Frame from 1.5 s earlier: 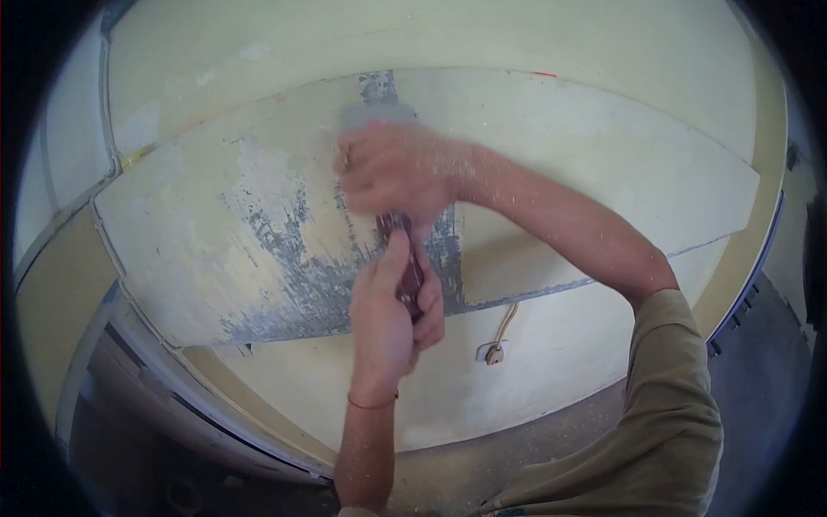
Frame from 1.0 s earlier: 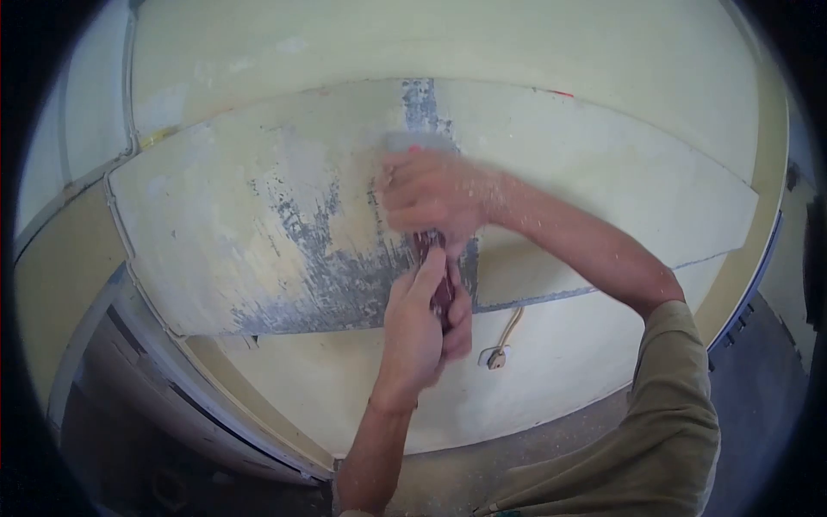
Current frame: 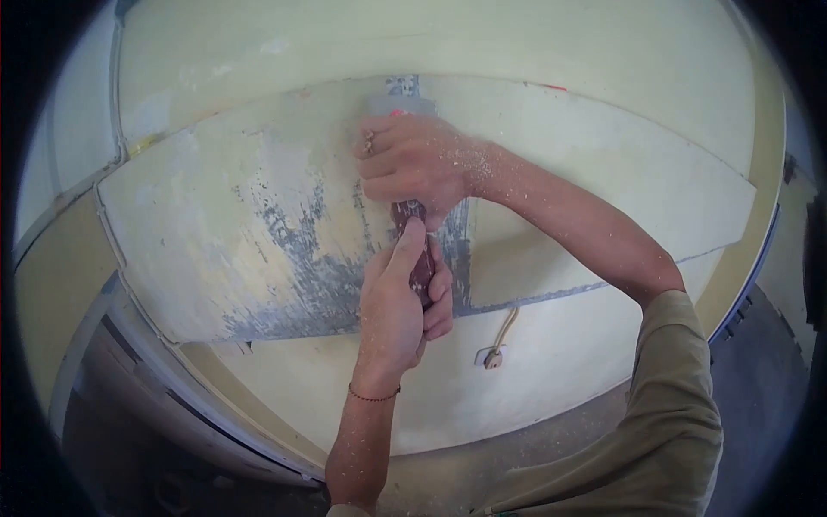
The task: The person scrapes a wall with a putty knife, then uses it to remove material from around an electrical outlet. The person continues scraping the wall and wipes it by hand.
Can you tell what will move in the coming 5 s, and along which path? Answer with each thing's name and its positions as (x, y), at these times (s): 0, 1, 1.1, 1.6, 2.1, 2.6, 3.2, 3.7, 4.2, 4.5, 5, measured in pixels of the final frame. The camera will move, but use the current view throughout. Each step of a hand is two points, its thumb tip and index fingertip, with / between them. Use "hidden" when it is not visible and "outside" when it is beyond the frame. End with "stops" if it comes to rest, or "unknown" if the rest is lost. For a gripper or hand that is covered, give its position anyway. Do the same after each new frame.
putty knife with dark red handle: (410, 204) (406, 178) (408, 192) (407, 215) (390, 387) (420, 421) (451, 437) (441, 278) (429, 226) (424, 234) (429, 229)
left hand: (408, 221)/(435, 254) (407, 202)/(432, 242) (409, 213)/(435, 253) (409, 221)/(435, 261) (394, 423)/(416, 441) (432, 443)/(437, 432) (433, 485)/(435, 473) (503, 266)/(462, 263) (445, 221)/(428, 207) (441, 220)/(425, 204) (444, 215)/(425, 194)
right hand: (417, 221)/(403, 194) (411, 200)/(399, 169) (408, 206)/(398, 175) (410, 220)/(400, 190) (440, 397)/(423, 359) (433, 467)/(443, 448) (469, 474)/(467, 474) (453, 328)/(457, 293) (439, 266)/(437, 259) (436, 269)/(435, 263) (440, 260)/(439, 257)

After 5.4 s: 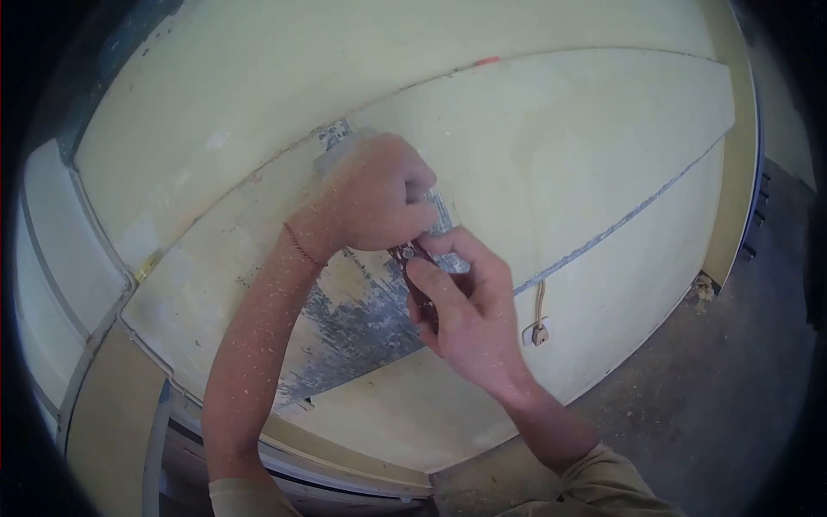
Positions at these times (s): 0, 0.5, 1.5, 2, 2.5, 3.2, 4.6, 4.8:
putty knife with dark red handle: (393, 233) (386, 228) (400, 244) (411, 237) (399, 231) (389, 213) (395, 231) (394, 230)
left hand: (413, 215)/(386, 205) (411, 203)/(381, 189) (420, 217)/(391, 201) (424, 214)/(394, 195) (419, 204)/(388, 181) (407, 183)/(375, 163) (409, 193)/(378, 180) (409, 193)/(376, 182)
right hand: (416, 280)/(418, 276) (412, 268)/(410, 269) (420, 271)/(416, 273) (432, 260)/(426, 263) (423, 252)/(417, 253) (415, 239)/(410, 238) (416, 249)/(411, 251) (418, 248)/(413, 251)

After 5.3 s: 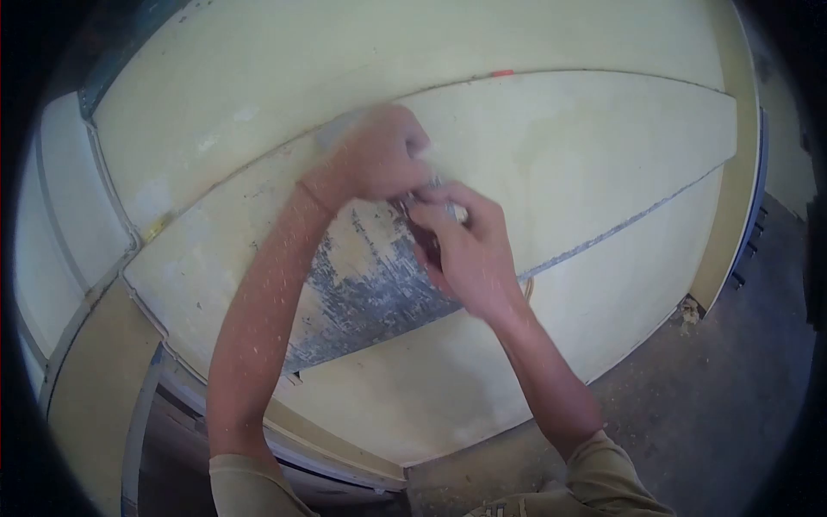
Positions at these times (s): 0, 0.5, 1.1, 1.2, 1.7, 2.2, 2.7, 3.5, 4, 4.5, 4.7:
putty knife with dark red handle: (398, 198) (460, 321) (509, 389) (499, 377) (467, 330) (463, 326) (434, 302) (408, 292) (409, 292) (402, 283) (386, 259)
left hand: (419, 170)/(388, 156) (463, 305)/(459, 299) (476, 403)/(488, 403) (476, 382)/(489, 382) (444, 298)/(454, 308) (434, 307)/(438, 315) (461, 268)/(432, 280) (435, 259)/(409, 265) (418, 264)/(403, 258) (417, 266)/(402, 261) (406, 241)/(391, 238)
right hand: (424, 215)/(418, 219) (493, 353)/(487, 345) (524, 416)/(522, 395) (514, 405)/(511, 382) (494, 357)/(493, 333) (489, 365)/(489, 333) (453, 329)/(452, 309) (425, 314)/(427, 304) (422, 315)/(424, 307) (418, 311)/(420, 303) (407, 295)/(410, 287)

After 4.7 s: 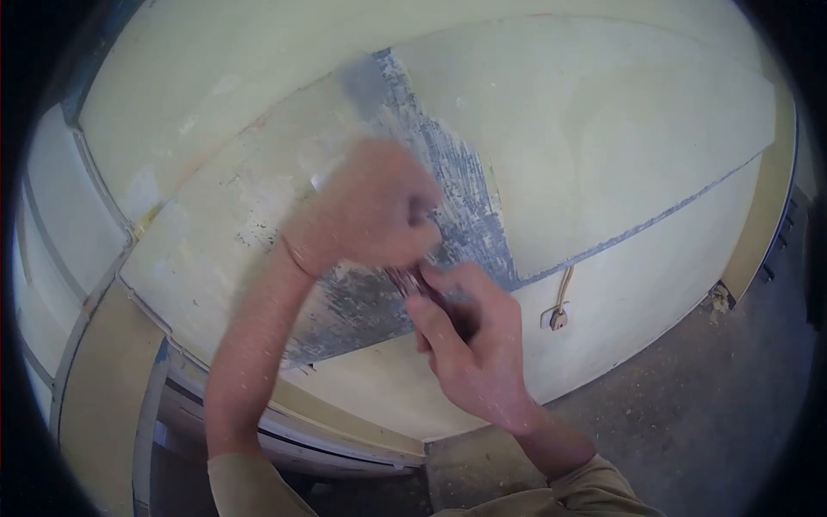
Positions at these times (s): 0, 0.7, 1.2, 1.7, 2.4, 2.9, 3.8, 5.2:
putty knife with dark red handle: (392, 258) (413, 280) (388, 246) (448, 285) (447, 297) (632, 474) (641, 430) (636, 438)
left hand: (420, 232)/(400, 228) (440, 245)/(413, 236) (418, 208)/(389, 202) (469, 255)/(449, 249) (475, 262)/(455, 265) (455, 513)/(455, 509) (503, 478)/(483, 474) (311, 228)/(237, 217)
right hand: (420, 308)/(424, 295) (438, 322)/(442, 317) (418, 294)/(421, 283) (476, 323)/(474, 313) (482, 336)/(477, 335) (633, 477)/(640, 479) (649, 435)/(646, 433) (642, 441)/(643, 435)

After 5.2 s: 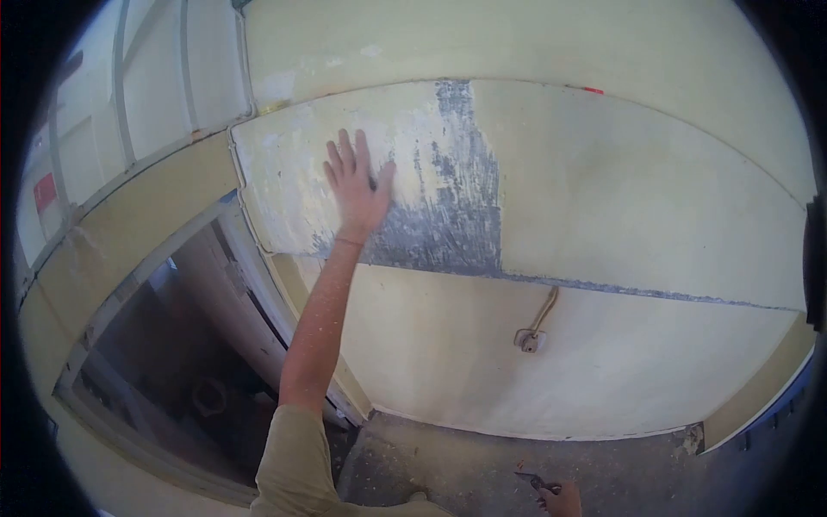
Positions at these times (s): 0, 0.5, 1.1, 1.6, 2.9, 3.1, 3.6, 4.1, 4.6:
putty knife with dark red handle: (536, 482) (484, 393) (386, 225) (366, 190) (363, 196) (361, 193) (354, 175) (366, 200) (358, 181)
left hand: (385, 162)/(345, 133) (402, 203)/(397, 172) (405, 201)/(395, 204) (378, 179)/(370, 175) (380, 177)/(367, 171) (379, 177)/(365, 171) (372, 163)/(358, 157) (382, 180)/(369, 172) (372, 168)/(358, 167)
right hand: (539, 487)/(543, 485) (493, 416)/(495, 410) (391, 257)/(403, 230) (358, 214)/(371, 195) (350, 211)/(365, 199) (348, 210)/(361, 200) (342, 197)/(357, 186) (353, 220)/(366, 206) (350, 207)/(362, 196)

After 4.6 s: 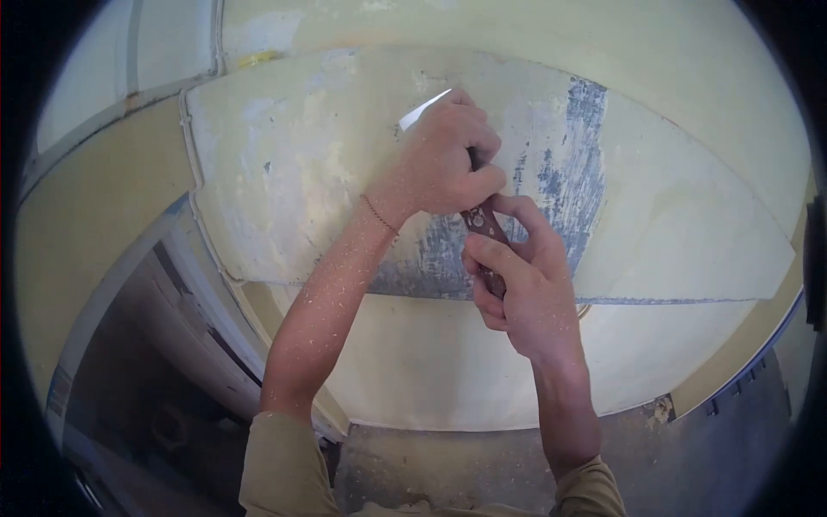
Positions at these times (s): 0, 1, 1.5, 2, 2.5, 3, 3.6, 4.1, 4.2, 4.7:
putty knife with dark red handle: (470, 198) (492, 202) (502, 181) (494, 178) (487, 190) (488, 200) (493, 194) (503, 193) (496, 175) (514, 189)
left hand: (485, 177)/(461, 171) (511, 170)/(484, 151) (520, 154)/(491, 142) (511, 153)/(483, 139) (502, 151)/(476, 136) (500, 153)/(471, 140) (517, 150)/(483, 133) (517, 145)/(484, 133) (516, 139)/(482, 126) (526, 144)/(494, 129)
right hand: (476, 245)/(482, 224) (517, 224)/(511, 201) (524, 213)/(513, 191) (515, 205)/(502, 180) (503, 203)/(488, 177) (503, 206)/(491, 181) (509, 205)/(503, 185) (517, 198)/(505, 178) (520, 187)/(508, 170) (537, 194)/(518, 174)

